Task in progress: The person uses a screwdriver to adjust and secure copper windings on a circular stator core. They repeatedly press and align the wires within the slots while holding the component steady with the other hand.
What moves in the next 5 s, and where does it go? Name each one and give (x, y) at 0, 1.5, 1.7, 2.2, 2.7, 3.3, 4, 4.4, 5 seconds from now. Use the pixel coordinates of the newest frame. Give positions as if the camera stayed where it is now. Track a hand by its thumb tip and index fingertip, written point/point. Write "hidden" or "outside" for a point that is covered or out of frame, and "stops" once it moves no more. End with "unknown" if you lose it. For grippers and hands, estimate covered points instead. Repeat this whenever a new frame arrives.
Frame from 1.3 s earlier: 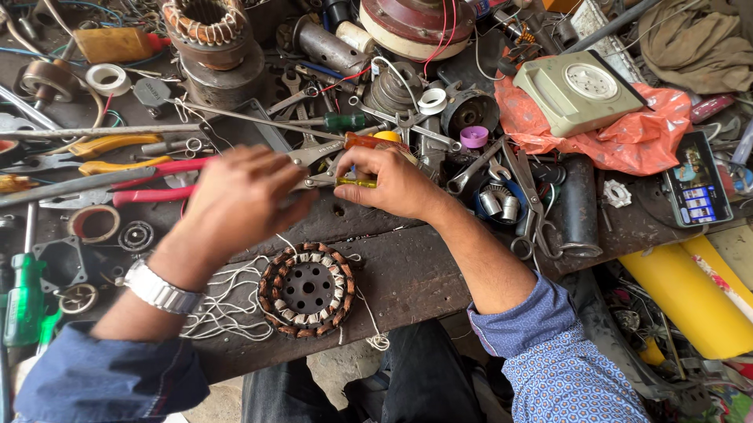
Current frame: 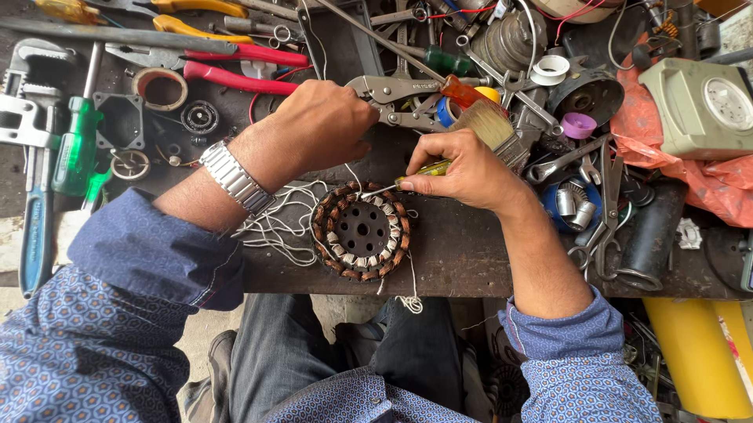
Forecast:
small yellow-handled screwdriver: (414, 177) (408, 187) (409, 187) (406, 186) (402, 187) (387, 186) (410, 158) (420, 152) (565, 174)
white lacing string: (352, 173) (355, 172) (354, 171) (352, 172) (350, 173) (352, 168) (352, 172) (342, 103) (334, 99)
left hand: (365, 151)/(351, 130) (366, 154)/(351, 131) (366, 153)/(351, 130) (367, 154)/(354, 129) (365, 153)/(351, 128) (367, 148)/(356, 125) (371, 160)/(353, 142) (360, 198)/(356, 181) (352, 195)/(347, 175)
right hand: (404, 187)/(414, 177) (401, 198)/(418, 188) (400, 198)/(415, 190) (396, 200)/(413, 186) (393, 202)/(406, 188) (374, 198)/(405, 186) (392, 171)/(426, 162) (400, 161)/(430, 155) (560, 152)/(565, 151)

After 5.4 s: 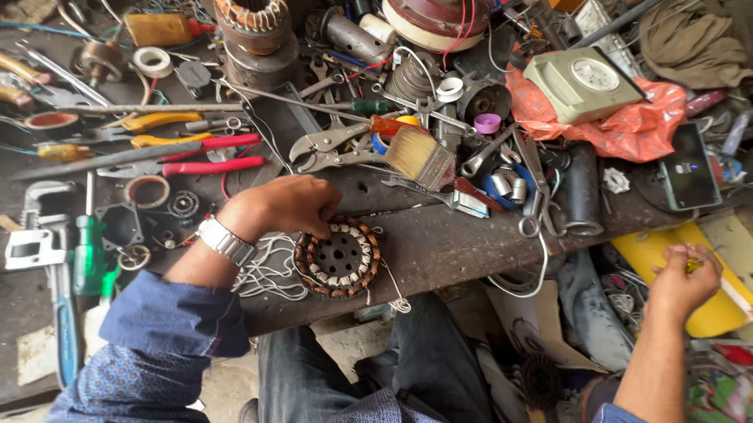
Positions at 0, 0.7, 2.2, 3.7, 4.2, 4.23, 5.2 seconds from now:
small yellow-handled screwdriver: (688, 266) (667, 248) (646, 275) (389, 246) (410, 234) (410, 232) (402, 251)
white lacing string: (286, 168) (282, 162) (283, 163) (290, 199) stops
left hand: (324, 237)/(317, 220) (326, 234)/(319, 213) (322, 235)/(316, 218) (337, 262)/(312, 233) (375, 292)/(380, 269) (377, 294)/(388, 271) outside
right hand: (676, 250)/(684, 245) (665, 254)/(660, 245) (642, 273)/(643, 269) (370, 239)/(375, 234) (392, 228)/(398, 229) (394, 226)/(400, 227) (380, 241)/(386, 241)

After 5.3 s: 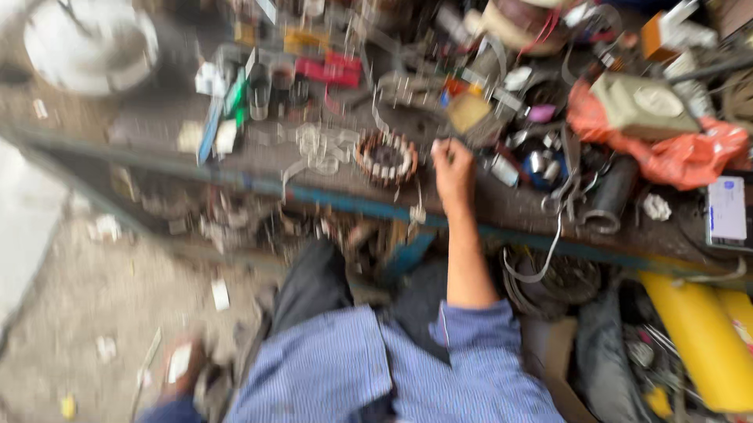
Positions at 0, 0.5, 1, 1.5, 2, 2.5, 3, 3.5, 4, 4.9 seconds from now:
small yellow-handled screwdriver: (448, 154) (446, 160) (450, 158) (450, 155) (447, 151) (444, 149) (464, 61) (403, 133) stops
white lacing string: (375, 108) (375, 108) (375, 108) (375, 108) (376, 114) (383, 117) (381, 113) (384, 121) stops
left hand: (236, 312)/(224, 307) (251, 177)/(247, 179) (270, 160)/(263, 161) (316, 125)/(309, 125) (389, 81)/(379, 73) (396, 85)/(389, 71) (393, 80)/(384, 75) (394, 83)/(384, 80) stops
right hand: (436, 148)/(438, 159) (429, 149)/(430, 159) (432, 147)/(433, 155) (435, 146)/(438, 156) (433, 138)/(437, 147) (430, 138)/(444, 127) (459, 41)/(461, 36) (397, 136)/(393, 128) (392, 145)/(394, 129) (395, 138)/(393, 128)

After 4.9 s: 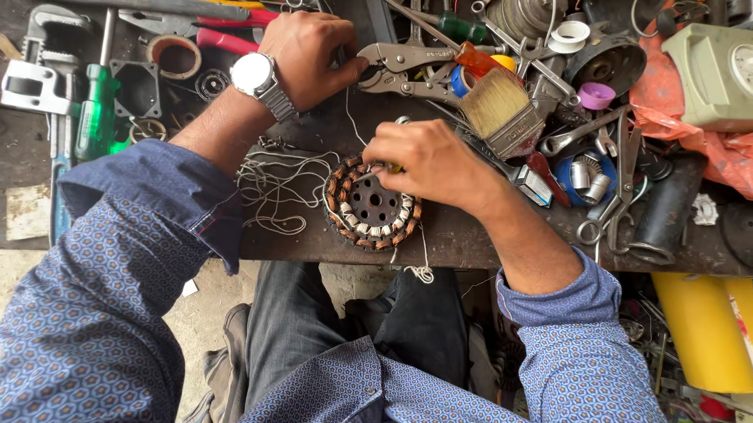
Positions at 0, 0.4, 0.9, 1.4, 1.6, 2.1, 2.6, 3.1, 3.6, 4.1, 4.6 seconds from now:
small yellow-handled screwdriver: (384, 169) (372, 183) (374, 179) (370, 185) (370, 185) (360, 190) (368, 184) (439, 94) (426, 100) (428, 94) (425, 93)
white lacing string: (349, 114) (348, 113) (347, 114) (347, 114) (347, 115) (341, 111) (342, 111) (361, 151) (362, 158) (364, 159) (369, 155)
left hand: (363, 65)/(343, 58) (361, 64)/(340, 57) (357, 63)/(336, 58) (357, 65)/(337, 58) (357, 67)/(336, 60) (356, 66)/(338, 57) (359, 68)/(342, 58) (354, 155)/(360, 147) (358, 173)/(369, 166) (362, 173)/(354, 159) (364, 167)/(364, 154)
right hand: (378, 170)/(375, 159) (376, 176)/(376, 166) (375, 171)/(376, 162) (378, 164)/(386, 171) (377, 165)/(383, 171) (368, 171)/(375, 176) (370, 183)/(370, 166) (423, 85)/(429, 80) (411, 89)/(417, 83) (411, 88)/(419, 82) (401, 89)/(422, 88)

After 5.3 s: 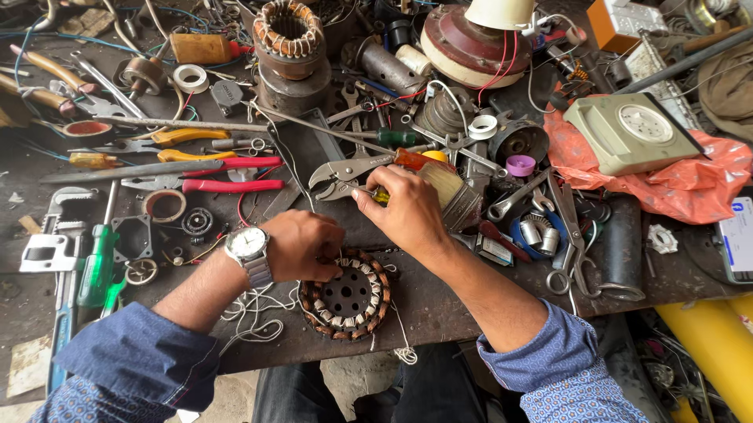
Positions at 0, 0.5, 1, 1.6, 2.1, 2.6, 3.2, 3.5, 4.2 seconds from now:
small yellow-handled screwdriver: (375, 194) (369, 195) (370, 240) (371, 239) (366, 244) (366, 242) (365, 246) (366, 246) (367, 262)
white lacing string: (340, 250) (335, 250) (333, 246) (337, 246) (315, 225) (316, 229) stops
left hand: (331, 273)/(323, 256) (332, 267)/(313, 253) (333, 261)/(318, 250) (334, 262)/(322, 250) (317, 196)/(299, 195) stops
right hand: (354, 193)/(372, 191) (358, 209)/(360, 188) (368, 259)/(358, 246) (366, 256)/(356, 242) (364, 259)/(355, 248) (365, 257)/(357, 245) (364, 260)/(357, 247) (366, 262)/(358, 249) (361, 276)/(363, 258)

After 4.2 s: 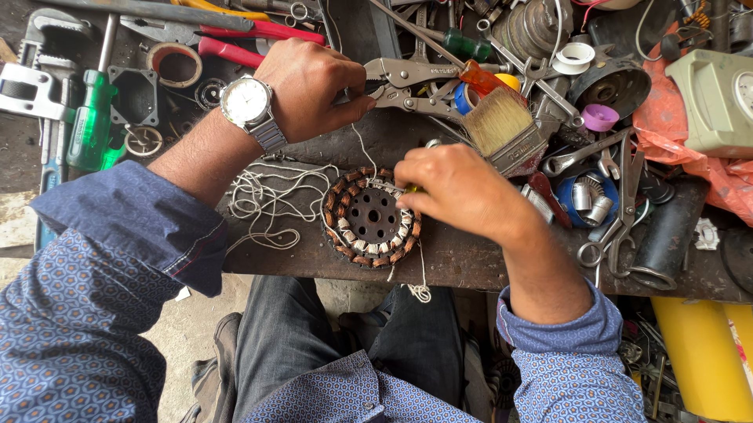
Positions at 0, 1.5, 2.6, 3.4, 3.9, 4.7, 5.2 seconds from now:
small yellow-handled screwdriver: (408, 189) (375, 185) (358, 195) (393, 173) (393, 166) (490, 136) hidden
white lacing string: (360, 140) (358, 143) (355, 153) (360, 172) (361, 165) (421, 92) (323, 80)
left hand: (366, 103)/(346, 97) (363, 114)/(340, 108) (361, 134)/(351, 122) (356, 188)/(363, 177) (358, 188)/(361, 181) (363, 135)/(327, 130) outside
right hand: (398, 203)/(404, 184) (362, 187)/(382, 175) (345, 210)/(372, 192) (367, 189)/(378, 178) (370, 182)/(380, 181) (545, 56)/(534, 91) (400, 131)/(392, 99)

